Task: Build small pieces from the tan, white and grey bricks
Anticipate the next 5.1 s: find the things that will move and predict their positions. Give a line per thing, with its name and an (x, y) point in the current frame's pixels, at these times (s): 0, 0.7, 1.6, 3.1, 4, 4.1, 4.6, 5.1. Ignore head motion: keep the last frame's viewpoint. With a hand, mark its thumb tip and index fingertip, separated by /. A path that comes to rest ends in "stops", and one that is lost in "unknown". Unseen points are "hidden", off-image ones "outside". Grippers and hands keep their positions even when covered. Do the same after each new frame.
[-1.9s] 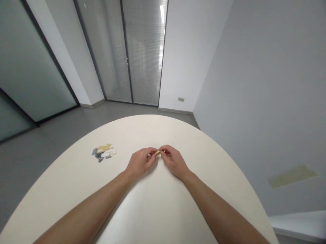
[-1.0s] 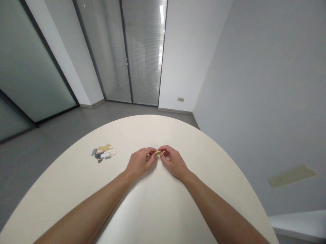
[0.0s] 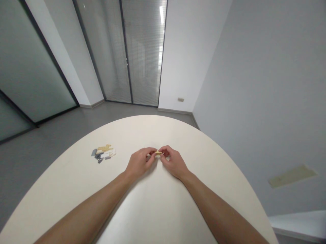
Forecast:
small tan rectangular brick: (158, 153) (159, 154) (158, 152) (157, 154) (158, 152) (158, 150) (159, 148) (174, 140)
right hand: (162, 156)/(159, 153) (162, 155)/(159, 153) (161, 154)/(159, 152) (159, 156)/(158, 153) (160, 157)/(158, 154) (161, 156)/(160, 152) (161, 156)/(157, 152) (168, 150)/(170, 144)

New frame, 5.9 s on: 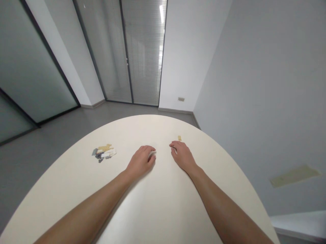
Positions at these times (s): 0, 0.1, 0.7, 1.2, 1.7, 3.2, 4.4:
bunch of tan, white and grey bricks: (104, 152) (104, 152) (104, 152) (101, 153) (110, 148) (121, 143) (120, 143)
long tan flat brick: hidden hidden hidden hidden hidden (128, 140) (158, 153)
left hand: (154, 156)/(156, 152) (154, 156)/(156, 152) (143, 152)/(142, 145) (123, 147)/(110, 141) (127, 145)/(119, 142) (130, 144)/(126, 139) (156, 154)/(157, 155)
right hand: (173, 148)/(170, 146) (173, 149)/(170, 146) (173, 149)/(170, 146) (173, 148)/(170, 146) (172, 148)/(170, 146) (173, 149)/(169, 146) (161, 154)/(159, 154)

